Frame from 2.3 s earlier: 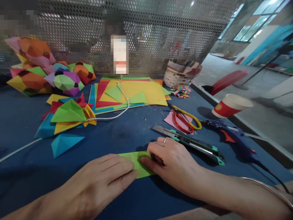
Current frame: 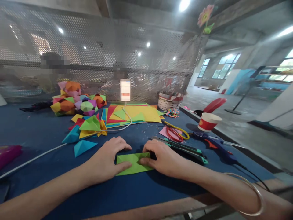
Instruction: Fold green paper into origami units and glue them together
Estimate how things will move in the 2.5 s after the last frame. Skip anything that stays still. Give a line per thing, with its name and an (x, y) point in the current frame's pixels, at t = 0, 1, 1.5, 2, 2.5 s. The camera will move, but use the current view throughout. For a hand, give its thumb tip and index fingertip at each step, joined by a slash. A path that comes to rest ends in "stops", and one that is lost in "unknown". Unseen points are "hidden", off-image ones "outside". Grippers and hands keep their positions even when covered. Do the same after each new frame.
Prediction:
green origami paper: (134, 163) (122, 123) (120, 125) (119, 128) (120, 128)
left hand: (130, 163)/(132, 152) (122, 115)/(122, 114) (118, 118)/(117, 118) stops
right hand: (140, 161)/(145, 159) (120, 120)/(121, 117) (124, 120)/(123, 117) (122, 123)/(122, 120) (122, 123)/(122, 121)

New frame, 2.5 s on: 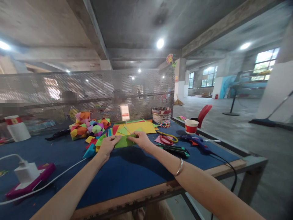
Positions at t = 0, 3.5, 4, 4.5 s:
left hand: (121, 135)/(121, 136) (126, 142)/(126, 142) unknown

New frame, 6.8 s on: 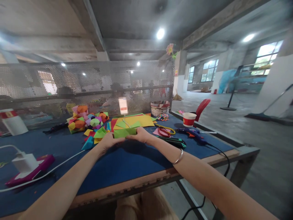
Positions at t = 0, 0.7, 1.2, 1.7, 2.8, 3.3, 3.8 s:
green origami paper: (125, 132) (126, 132) (131, 128) (128, 133) (126, 134) (124, 137) (119, 136)
right hand: (124, 136)/(124, 135) (126, 137)/(125, 135) (131, 133)/(131, 131) (127, 137)/(128, 135) (129, 131)/(129, 128) (126, 133)/(126, 130) (126, 141)/(119, 133)

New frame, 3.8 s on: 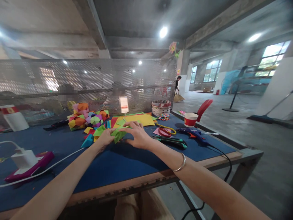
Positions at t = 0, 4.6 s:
green origami paper: (119, 134) (127, 124)
right hand: (126, 140)/(119, 132) (126, 130)/(127, 129)

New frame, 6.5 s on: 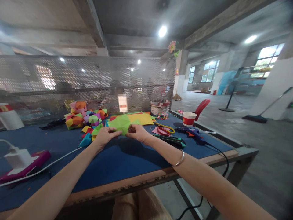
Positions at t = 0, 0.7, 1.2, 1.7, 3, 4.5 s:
left hand: (120, 131)/(119, 132) (121, 130)/(120, 131) (122, 129)/(122, 127) (122, 127)/(121, 121) (119, 125)/(119, 124) (119, 127)/(119, 128)
right hand: (122, 132)/(122, 131) (121, 135)/(125, 138) (121, 134)/(121, 134) (121, 133)/(121, 132) (121, 137)/(121, 136) (124, 130)/(124, 129)

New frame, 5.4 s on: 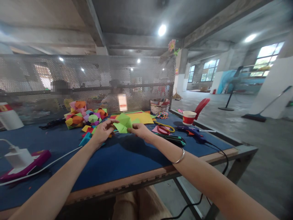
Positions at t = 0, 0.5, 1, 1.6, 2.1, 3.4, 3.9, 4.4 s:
left hand: (118, 124)/(119, 123) (118, 125)/(118, 120) (119, 125)/(118, 120) (121, 126)/(119, 121) (121, 126)/(119, 121) (121, 129)/(119, 129) (121, 128)/(120, 126) (120, 127)/(118, 126)

